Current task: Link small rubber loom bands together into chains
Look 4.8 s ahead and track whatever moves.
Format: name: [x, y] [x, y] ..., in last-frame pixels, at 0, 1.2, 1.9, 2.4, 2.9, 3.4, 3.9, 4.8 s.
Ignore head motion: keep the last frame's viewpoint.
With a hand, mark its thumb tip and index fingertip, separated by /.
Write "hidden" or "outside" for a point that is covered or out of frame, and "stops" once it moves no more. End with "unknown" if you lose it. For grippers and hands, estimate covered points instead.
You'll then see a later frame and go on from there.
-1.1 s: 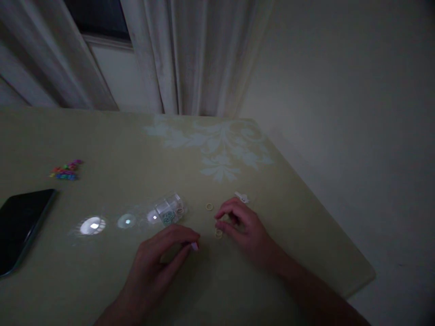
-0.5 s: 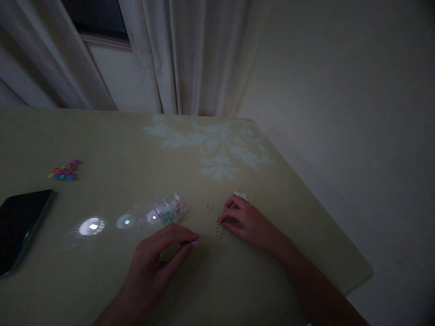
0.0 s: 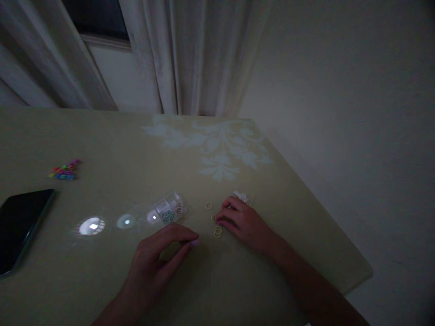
small bunch of pink loom bands: [194, 243] [172, 217] [166, 210] [163, 206] stops
small bunch of yellow loom bands: [217, 232] [217, 232] [217, 232] [212, 235] [206, 238] [200, 242] [201, 240] [200, 236]
yellow loom band: [215, 218] [209, 213] [209, 213] [209, 213] [211, 219] [211, 219] [201, 234] hidden
yellow loom band: hidden [215, 228] [226, 214] [215, 213] hidden hidden hidden hidden
left hand: [192, 241]/[197, 240] [170, 220]/[173, 217] [159, 222]/[176, 205] [198, 253]/[212, 254] [201, 247]/[205, 253] [193, 239]/[198, 244] [199, 235]/[195, 237] [204, 238]/[200, 233]
right hand: [218, 221]/[216, 221] [207, 233]/[208, 235] [228, 206]/[226, 206] [215, 214]/[216, 214] [210, 218]/[210, 217] [214, 219]/[213, 220] [203, 241]/[205, 240] [205, 239]/[208, 239]

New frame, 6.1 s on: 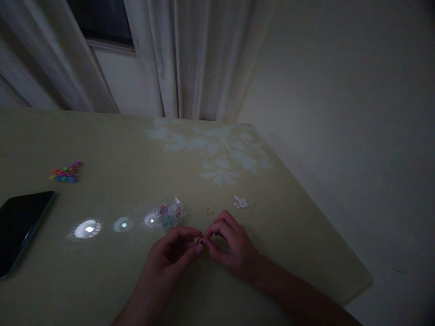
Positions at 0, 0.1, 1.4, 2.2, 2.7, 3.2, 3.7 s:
clear plastic compartment box: [171, 214] [171, 214] [171, 214] [180, 220] [194, 233] [194, 242] [192, 234]
clear lid with white bunny decoration: [241, 204] [241, 204] hidden [239, 204] [239, 202] [205, 245] [199, 244]
small bunch of yellow loom bands: [199, 240] [197, 241] [173, 211] [183, 208] [203, 223] hidden hidden
left hand: [203, 241]/[200, 237] [203, 242]/[199, 239] [174, 214]/[171, 207] [186, 228]/[182, 198] [197, 246]/[195, 205] [199, 256]/[203, 221] [199, 251]/[198, 225]
right hand: [205, 240]/[206, 239] [206, 237]/[205, 238] [220, 214]/[221, 207] [227, 210]/[225, 198] [226, 205]/[230, 188] [194, 253]/[193, 227] [195, 247]/[191, 231]

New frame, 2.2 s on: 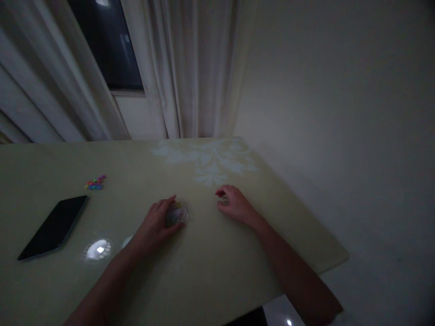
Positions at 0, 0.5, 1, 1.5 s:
clear plastic compartment box: [177, 214] [187, 223] [186, 227] [184, 223]
clear lid with white bunny decoration: [224, 197] [225, 197] [193, 226] [188, 225]
small bunch of yellow loom bands: [179, 205] [194, 214] hidden hidden
left hand: [182, 220]/[178, 197] [190, 232]/[188, 201] [190, 238]/[194, 211] [191, 235]/[190, 216]
right hand: [217, 206]/[214, 196] [216, 202]/[219, 188] [187, 238]/[186, 217] [188, 233]/[185, 221]

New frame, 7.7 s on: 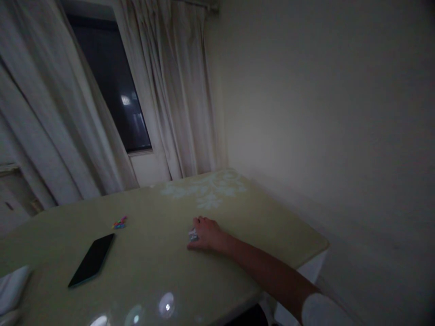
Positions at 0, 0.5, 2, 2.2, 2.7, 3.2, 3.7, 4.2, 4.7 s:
clear plastic compartment box: hidden [189, 237] [176, 234] [185, 235] [172, 230] [172, 237] [174, 240] stops
clear lid with white bunny decoration: [194, 235] hidden [217, 216] stops
pile of pastel loom bands: hidden hidden hidden hidden [190, 242] [194, 243] [199, 243] [195, 243] [198, 247]

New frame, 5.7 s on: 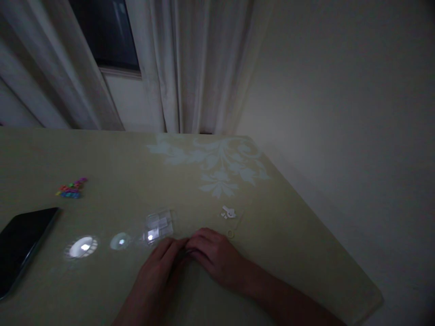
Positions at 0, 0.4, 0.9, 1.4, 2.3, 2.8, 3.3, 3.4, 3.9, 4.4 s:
pile of pastel loom bands: [187, 252] [200, 252] [190, 247] [196, 255] [194, 252] [190, 247] [197, 247] [196, 244] [194, 243] [192, 248]
left hand: [185, 255]/[192, 246] [176, 271]/[187, 243] [180, 256]/[188, 244] [205, 323]/[201, 307] [189, 255]/[192, 252] [179, 254]/[189, 251] [170, 249]/[183, 240] [177, 257]/[188, 248] [186, 273]/[200, 270] [187, 252]/[193, 242]
right hand: [188, 255]/[182, 254] [194, 273]/[190, 236] [194, 249]/[188, 247] [203, 283]/[192, 238] [192, 262]/[188, 252] [189, 250]/[183, 248] [206, 239]/[192, 235] [209, 239]/[195, 234] [213, 244]/[203, 238] [195, 251]/[185, 247]

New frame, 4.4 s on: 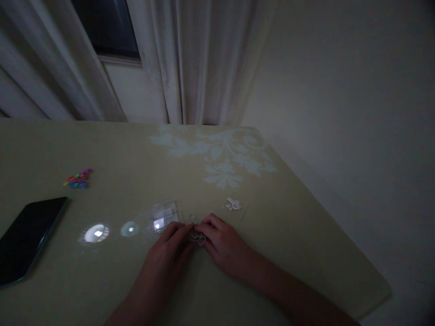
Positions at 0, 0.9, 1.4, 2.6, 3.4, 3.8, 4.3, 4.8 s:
pile of pastel loom bands: [197, 237] [196, 229] [194, 229] [194, 227] stops
left hand: [192, 241]/[198, 231] [184, 245]/[189, 228] [189, 235]/[196, 232] [178, 240]/[185, 241] [187, 238]/[189, 239] [186, 235]/[179, 241] [186, 236]/[179, 242] [189, 257]/[204, 252]
right hand: [200, 241]/[190, 236] [201, 248]/[199, 214] [198, 235]/[194, 232] [199, 245]/[194, 242] [206, 242]/[203, 239] [210, 235]/[208, 234] [210, 246]/[208, 243] [201, 253]/[202, 252]

